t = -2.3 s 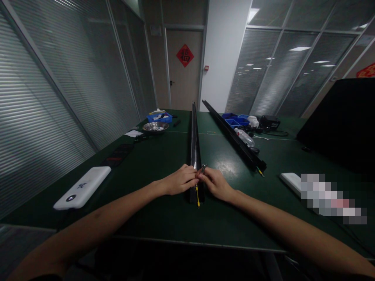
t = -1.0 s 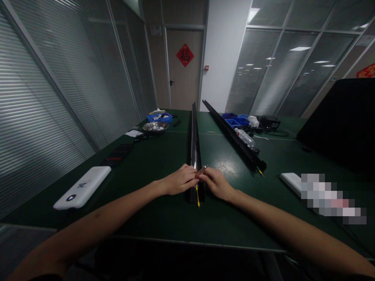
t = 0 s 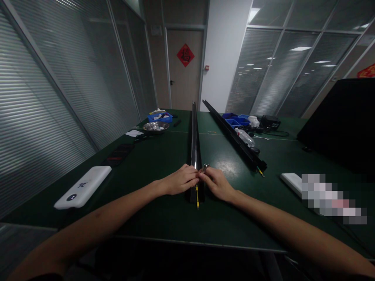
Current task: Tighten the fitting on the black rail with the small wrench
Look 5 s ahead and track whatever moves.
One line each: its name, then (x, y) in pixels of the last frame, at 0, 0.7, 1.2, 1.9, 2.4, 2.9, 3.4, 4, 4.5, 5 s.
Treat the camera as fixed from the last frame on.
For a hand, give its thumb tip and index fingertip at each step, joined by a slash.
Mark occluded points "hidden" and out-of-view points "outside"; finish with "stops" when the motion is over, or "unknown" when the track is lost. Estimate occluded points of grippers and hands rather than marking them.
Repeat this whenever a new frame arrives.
small metal wrench: (204, 169) (204, 169) (204, 169) (204, 169) (203, 172) (205, 172) (205, 172) (202, 176) stops
right hand: (200, 175)/(198, 179) (200, 175)/(199, 179) (200, 175)/(199, 179) (199, 176)/(197, 179) (209, 167)/(205, 165) (211, 167)/(208, 168) (209, 172)/(208, 171) (204, 177)/(204, 179) stops

